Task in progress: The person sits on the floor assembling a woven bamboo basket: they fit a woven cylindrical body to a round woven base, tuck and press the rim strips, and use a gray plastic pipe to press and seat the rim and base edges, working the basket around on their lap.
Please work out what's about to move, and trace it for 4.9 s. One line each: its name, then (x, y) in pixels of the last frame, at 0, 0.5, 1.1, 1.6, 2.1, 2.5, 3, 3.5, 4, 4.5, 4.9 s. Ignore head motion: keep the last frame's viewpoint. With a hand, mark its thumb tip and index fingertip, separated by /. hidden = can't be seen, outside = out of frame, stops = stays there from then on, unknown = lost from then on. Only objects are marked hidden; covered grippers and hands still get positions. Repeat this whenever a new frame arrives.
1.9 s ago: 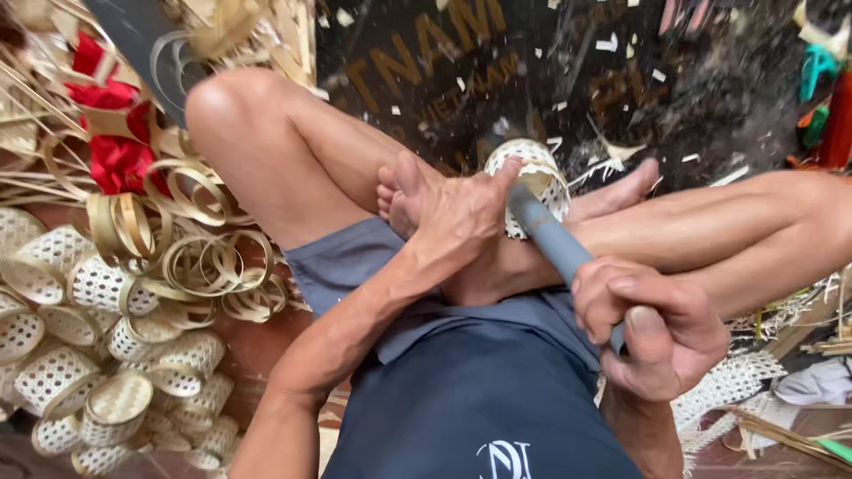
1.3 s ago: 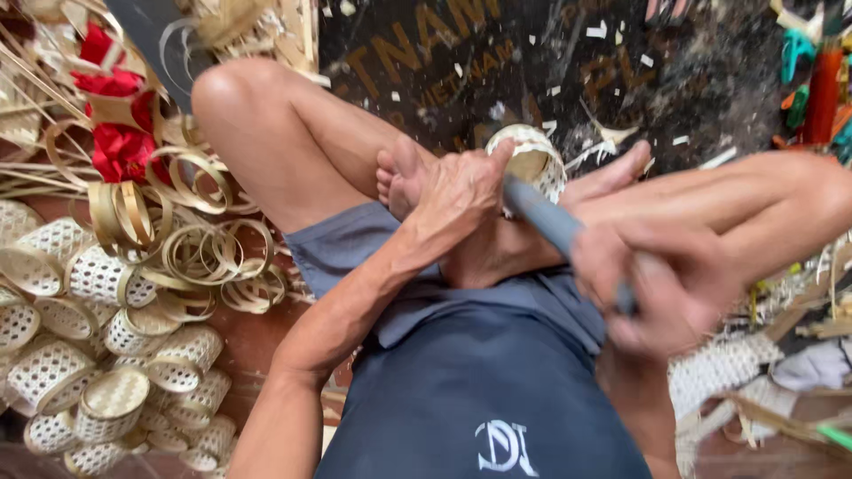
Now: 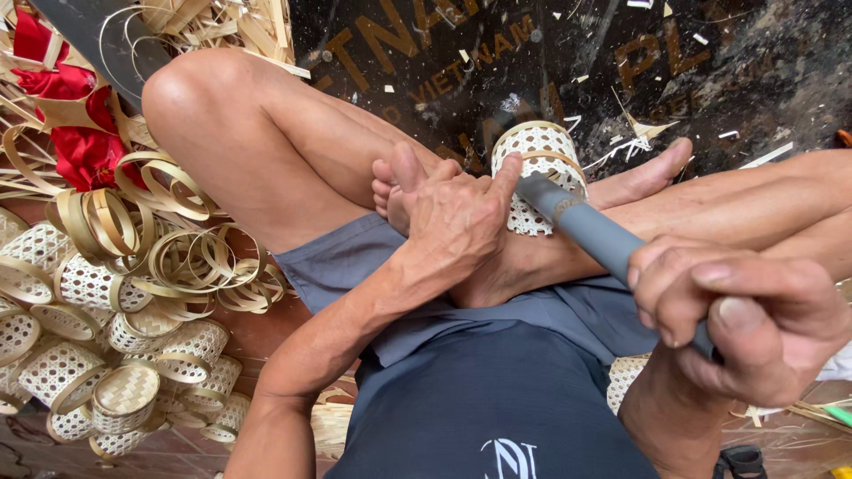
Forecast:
woven cylindrical basket body: (539, 173) (548, 190) (538, 199) (548, 220) (564, 229) (581, 214) (580, 215) (575, 206) (571, 204) (569, 216) (572, 212)
gray plastic pipe: (615, 253) (634, 382) hidden hidden hidden outside outside outside outside outside outside
left hand: (489, 180)/(504, 153) (570, 268)/(622, 223) (553, 294)/(575, 266) (568, 298)/(595, 247) (568, 257)/(598, 221) (557, 196)/(579, 176) (558, 192)/(585, 176) (544, 194)/(544, 177) (543, 195)/(539, 180) (551, 198)/(543, 178) (551, 191)/(544, 177)
right hand: (736, 311)/(704, 268) (658, 288)/(622, 260) outside/(537, 432) (593, 319)/(592, 300) (598, 308)/(588, 282) (673, 395)/(667, 363) (644, 339)/(642, 313) (718, 460)/(722, 428) (704, 383)/(703, 368) outside outside/(830, 475)

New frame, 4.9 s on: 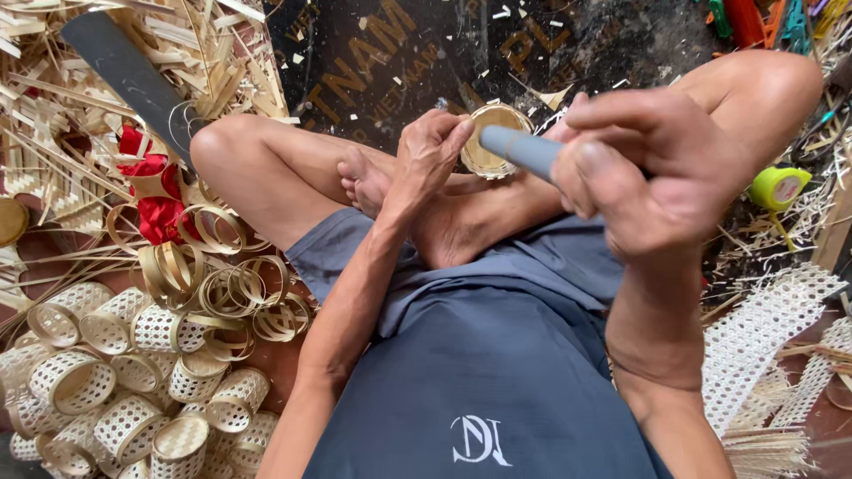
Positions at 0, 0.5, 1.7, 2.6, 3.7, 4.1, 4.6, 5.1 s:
woven cylindrical basket body: (495, 140) (499, 138) (343, 169) (352, 165) (354, 169) (369, 187) (357, 187) (308, 184)
gray plastic pipe: (549, 158) (550, 171) (580, 0) (557, 2) stops
round woven bamboo base: (494, 138) (498, 131) (369, 160) (371, 158) (369, 163) (399, 181) (396, 174) (406, 116)
curved bamboo rim strip: hidden hidden (450, 76) (428, 57) (441, 52) (339, 52) stops
left hand: (470, 123)/(466, 121) (473, 123)/(471, 119) (323, 171)/(338, 141) (343, 186)/(360, 148) (346, 179)/(369, 151) (378, 172)/(401, 150) (332, 172)/(349, 139) (312, 181)/(315, 160)
right hand: (597, 141)/(591, 116) (591, 148)/(579, 122) (503, 84)/(512, 80) (451, 114)/(459, 112) (446, 84)/(443, 79) (377, 185)/(363, 114) (362, 182)/(360, 116) (447, 122)/(436, 78)

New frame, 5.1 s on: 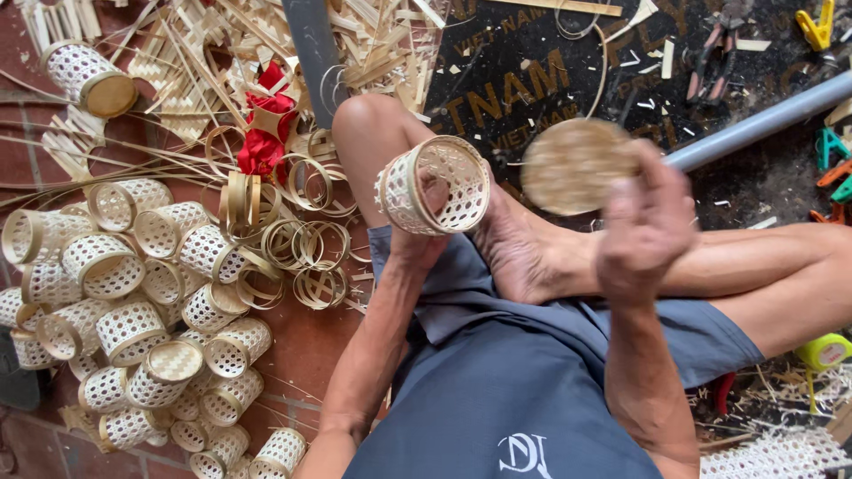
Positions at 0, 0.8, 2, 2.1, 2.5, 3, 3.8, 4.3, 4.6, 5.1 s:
woven cylindrical basket body: (434, 186) (525, 200) (509, 218) (510, 223) (520, 223) (537, 216) (507, 221) (519, 120) (509, 122) (535, 247)
curved bamboo rim strip: hidden hidden (707, 170) (695, 163) (691, 133) stops
thin bamboo rim strip: hidden hidden hidden hidden hidden hidden hidden (520, 87) (511, 90) (543, 176)
left hand: (441, 185)/(448, 168) (488, 211)/(508, 204) (487, 197)/(484, 168) (488, 193)/(489, 171) (505, 193)/(496, 184) (509, 208)/(507, 195) (474, 256)/(464, 243) (489, 97)/(483, 93) (480, 94)/(481, 91) (513, 198)/(523, 189)
right hand: (626, 187)/(639, 147) (565, 188)/(564, 153) (728, 152)/(726, 134) (706, 148)/(700, 151) (537, 220)/(547, 201) (547, 223)/(572, 202) (520, 264)/(535, 247) (547, 103)/(553, 80) (538, 105)/(541, 94) (571, 152)/(566, 155)

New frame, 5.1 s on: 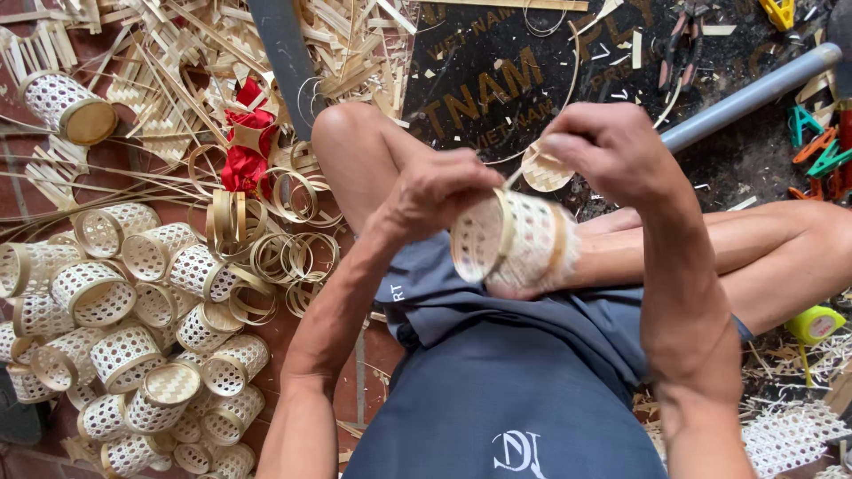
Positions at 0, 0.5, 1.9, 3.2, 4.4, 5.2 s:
woven cylindrical basket body: (513, 241) (514, 250) (500, 127) (509, 102) (512, 81) (516, 85)
curved bamboo rim strip: (670, 105) (670, 105) (670, 105) (632, 134) (508, 39) (519, 39)
thin bamboo rim strip: (520, 170) (616, 148) hidden hidden hidden hidden
left hand: (491, 195)/(499, 185) (477, 207)/(470, 196) (470, 126)/(470, 104) (506, 197)/(506, 160) (485, 149)/(499, 125) (499, 143)/(506, 123)
right hand: (545, 145)/(541, 148) (648, 81)/(641, 60) (541, 125)/(541, 119) (663, 102)/(667, 79) (537, 152)/(527, 137) (539, 155)/(527, 133)

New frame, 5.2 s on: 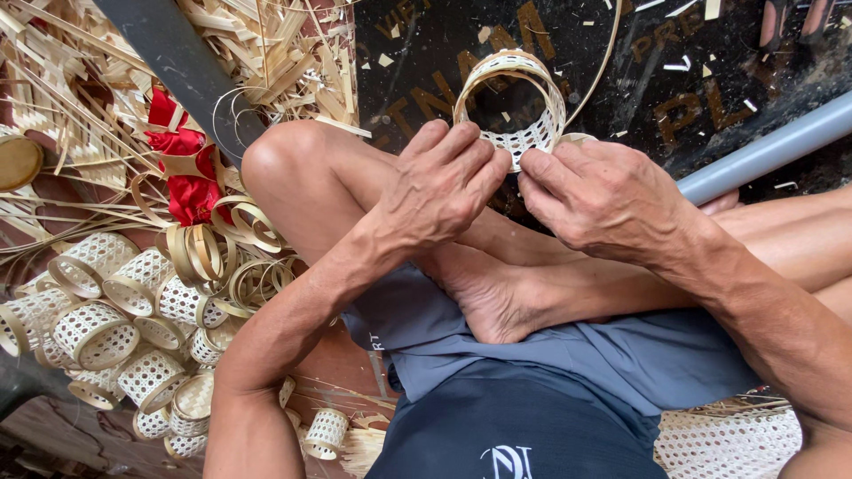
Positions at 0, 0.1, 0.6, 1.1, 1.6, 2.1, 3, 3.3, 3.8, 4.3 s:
woven cylindrical basket body: (510, 109) (510, 109) (500, 102) (495, 93) (481, 105) (482, 108) (484, 77) (486, 78) (486, 87) (491, 90)
curved bamboo rim strip: (503, 72) (503, 71) (495, 74) (496, 69) (480, 67) (475, 74) (500, 91) (500, 90) (494, 102) (496, 108)
left hand: (492, 183)/(501, 153) (490, 178)/(498, 155) (483, 173)/(484, 165) (470, 186)/(486, 151) (463, 188)/(475, 155) (473, 188)/(462, 179) (464, 186)/(463, 162) (467, 182)/(469, 155) stops
right hand: (551, 202)/(533, 170) (552, 203)/(533, 173) (548, 195)/(532, 167) (538, 189)/(524, 160) (517, 189)/(502, 169) (493, 147)/(489, 140) (529, 164)/(517, 154) (527, 188)/(515, 158) (530, 171)/(520, 152) (533, 177)/(520, 156)

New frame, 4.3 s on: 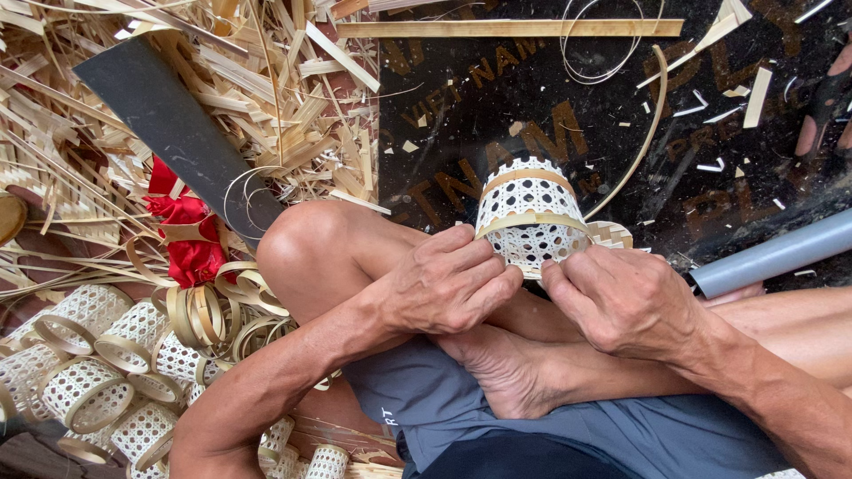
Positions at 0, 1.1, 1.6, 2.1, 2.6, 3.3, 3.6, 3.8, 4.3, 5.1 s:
woven cylindrical basket body: (531, 216) (548, 230) (551, 255) (548, 240) (554, 245) (563, 242) stops
round woven bamboo base: (607, 238) (607, 238) (607, 238) (607, 238) (607, 238) (569, 231) (570, 236) (566, 235) stops
curved bamboo rim strip: (531, 220) (548, 203) (547, 214) (547, 201) hidden hidden hidden hidden hidden hidden
left hand: (498, 293)/(507, 270) (486, 278)/(499, 255) (500, 241)/(500, 208) (508, 219)/(514, 198) (500, 248)/(497, 215) (518, 240)/(518, 212) (517, 238)/(522, 207) (524, 257)/(524, 214) (543, 276)/(521, 207) (534, 263)/(520, 203)
right hand: (566, 286)/(553, 266) (552, 305)/(554, 295) (593, 222)/(598, 206) (579, 205)/(582, 209) (606, 254)/(640, 235) (619, 256)/(616, 254) (621, 262)/(621, 260) (617, 252)/(620, 252) (604, 252)/(626, 230) (592, 249)/(610, 229)

